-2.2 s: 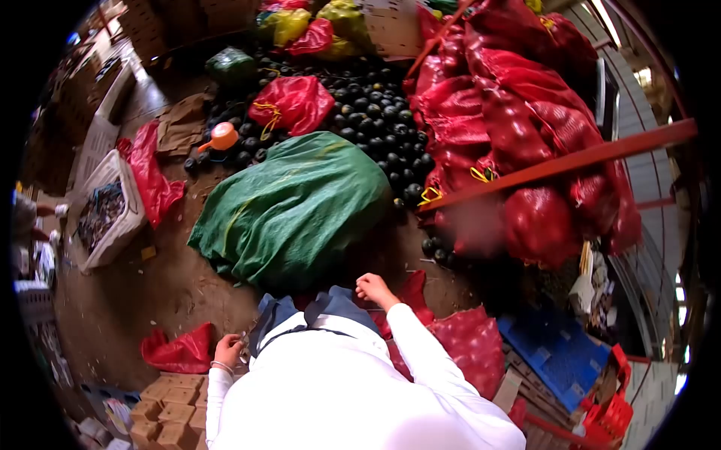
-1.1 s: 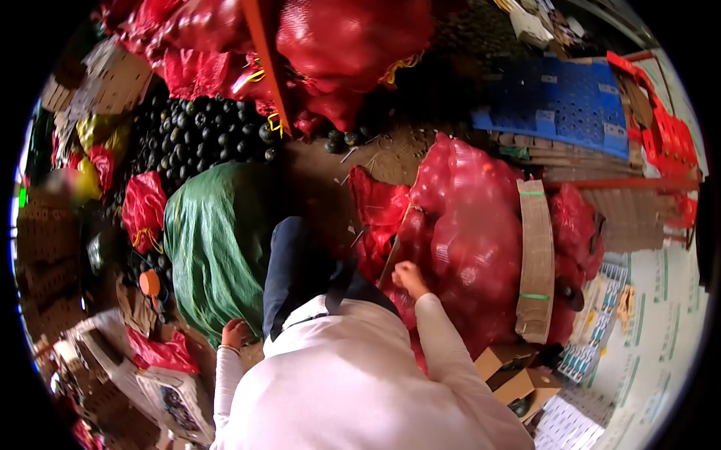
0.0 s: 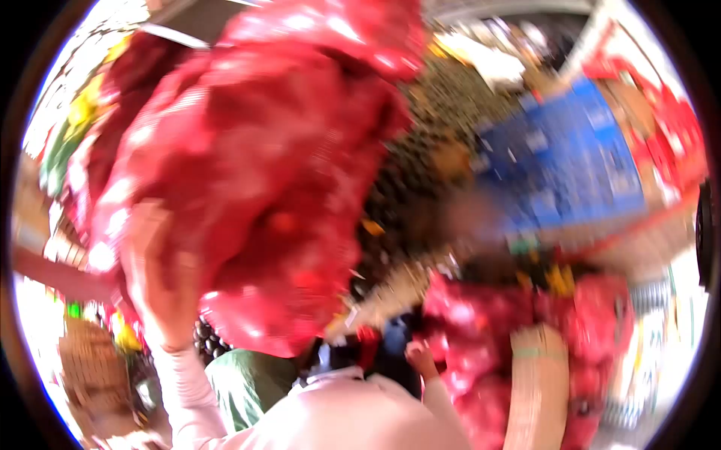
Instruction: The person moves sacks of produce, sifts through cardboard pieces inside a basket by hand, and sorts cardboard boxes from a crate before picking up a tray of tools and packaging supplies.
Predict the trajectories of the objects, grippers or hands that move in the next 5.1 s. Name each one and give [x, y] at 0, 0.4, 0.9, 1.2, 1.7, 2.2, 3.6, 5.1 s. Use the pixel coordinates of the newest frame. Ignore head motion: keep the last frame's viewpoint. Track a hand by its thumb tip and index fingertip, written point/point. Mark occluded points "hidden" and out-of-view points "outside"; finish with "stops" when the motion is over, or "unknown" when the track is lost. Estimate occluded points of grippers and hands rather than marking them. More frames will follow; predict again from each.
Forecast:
left hand: [181, 247]/[164, 214] [219, 182]/[198, 151] [363, 18]/[347, 9] [353, 22]/[337, 18] [347, 14]/[327, 13] outside outside [535, 322]/[535, 333]
right hand: [407, 347]/[406, 349] [456, 315]/[454, 316] [468, 320]/[465, 322] [467, 282]/[464, 285] [464, 154]/[461, 156] [468, 121]/[466, 122] [480, 114]/[484, 117] [402, 228]/[399, 231]

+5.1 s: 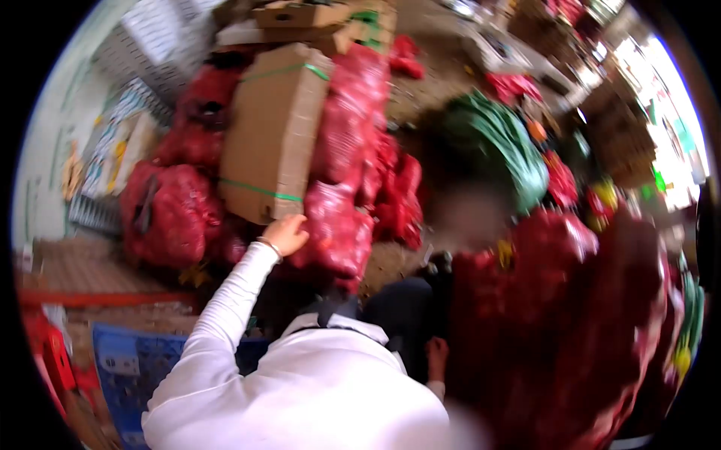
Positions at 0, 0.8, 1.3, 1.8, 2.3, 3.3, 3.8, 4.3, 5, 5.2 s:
left hand: [305, 233]/[302, 220] [361, 117]/[353, 99] [367, 115]/[359, 97] [365, 109]/[356, 97] [400, 71]/[394, 74] [416, 14]/[414, 18] [404, 8]/[404, 12] [424, 1]/[422, 5] [460, 4]/[458, 6] [466, 8]/[464, 10]
right hand: [430, 341]/[431, 337] [482, 188]/[480, 185] [482, 183]/[481, 184] [496, 152]/[493, 153] [483, 106]/[481, 109] [476, 41]/[476, 43] [467, 26]/[466, 28] [475, 42]/[474, 44] [493, 52]/[492, 53] [487, 51]/[486, 51]

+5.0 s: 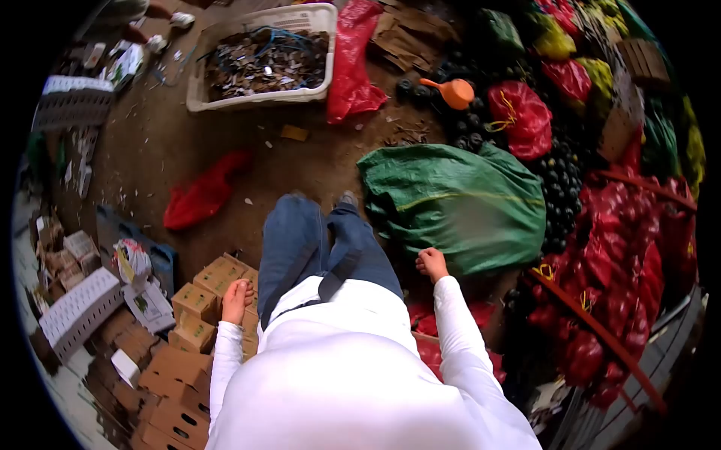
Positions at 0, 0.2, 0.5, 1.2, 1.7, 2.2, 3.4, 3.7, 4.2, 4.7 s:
large green woven sack: [456, 208] [456, 208] [456, 208] [467, 192] [468, 192] [483, 188] [544, 271] [564, 287] [591, 278] [542, 253]
left hand: [242, 282]/[248, 282] [237, 245]/[242, 248] [235, 161]/[239, 166] [250, 172]/[250, 181] [249, 169]/[250, 175] [273, 154]/[272, 157] [609, 265]/[601, 263] [603, 275]/[617, 259] [637, 247]/[651, 242] [512, 314]/[515, 315]
right hand: [419, 253]/[418, 253] [407, 257]/[406, 258] [393, 206]/[395, 204] [420, 185]/[420, 188] [418, 195]/[423, 204] [450, 183]/[452, 183] [552, 345]/[550, 339] [596, 370]/[594, 363] [632, 376]/[634, 369] [524, 302]/[519, 298]

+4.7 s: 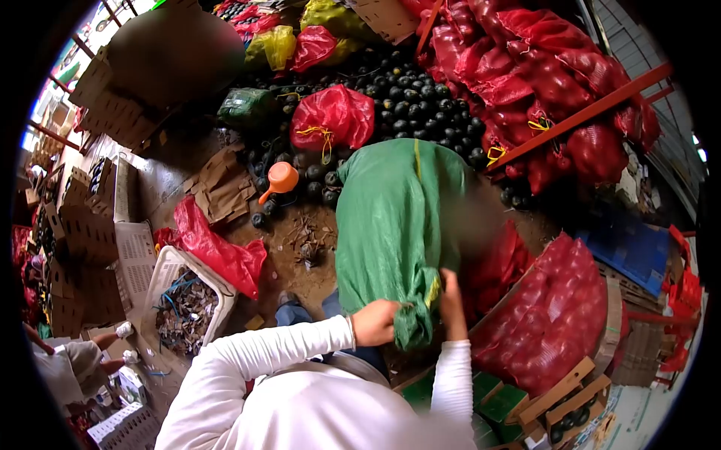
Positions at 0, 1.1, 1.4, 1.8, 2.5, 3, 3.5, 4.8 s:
large green woven sack: [400, 225] hidden hidden [492, 302] [529, 275] [505, 150] [395, 124] [395, 124]
left hand: [404, 327]/[414, 319] [222, 311]/[221, 304] [245, 306]/[244, 300] [247, 294]/[248, 288] [240, 273]/[241, 271] [245, 251]/[245, 249] [270, 299]/[268, 298] [262, 383]/[261, 381]

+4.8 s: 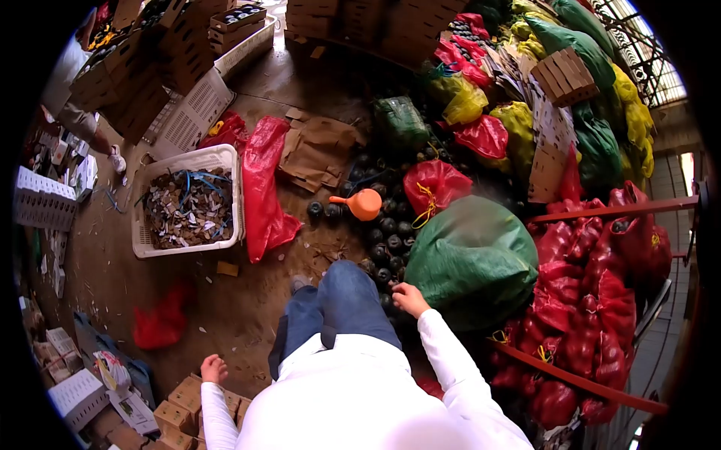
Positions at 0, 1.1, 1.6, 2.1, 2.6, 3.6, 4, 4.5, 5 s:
small boxy green wrapped bundle: [400, 123] [400, 123] [403, 120] [387, 123] [376, 128] stops
left hand: [219, 359]/[218, 355] [246, 173]/[245, 177] [294, 106]/[291, 108] [301, 104]/[297, 105] [303, 103]/[301, 102] [297, 108]/[296, 106] [284, 122]/[280, 125] [247, 230]/[248, 233] [227, 262]/[227, 262]
right hand: [394, 295]/[393, 290] [400, 161]/[399, 162] [401, 118]/[410, 115] [371, 116]/[380, 114] [325, 126]/[325, 130] [317, 172]/[319, 180] [330, 184]/[329, 186] [365, 227]/[367, 230] [358, 239]/[357, 241]

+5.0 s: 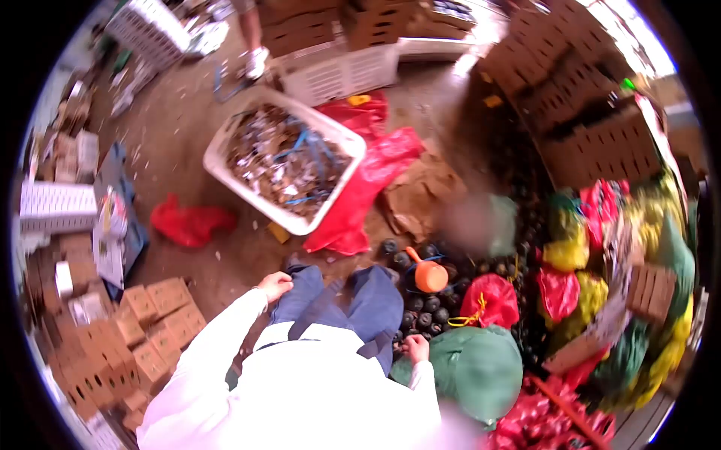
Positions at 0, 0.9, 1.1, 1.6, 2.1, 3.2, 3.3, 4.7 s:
pile of small cardboard scraps: [284, 160] [284, 160] [284, 160] [280, 160] [294, 174] [300, 173] [302, 175] [296, 174]
left hand: [291, 285]/[290, 281] [215, 225]/[210, 222] [224, 164]/[218, 164] [246, 135]/[240, 135] [276, 177]/[280, 171] [273, 169]/[274, 164] [274, 170]/[278, 165] [270, 160]/[272, 154]
right hand: [407, 338]/[406, 339] [339, 221]/[343, 218] [293, 145]/[297, 141] [253, 119]/[257, 118] [293, 163]/[290, 159] [274, 163]/[281, 158] [283, 168]/[288, 163] [260, 139]/[260, 133]

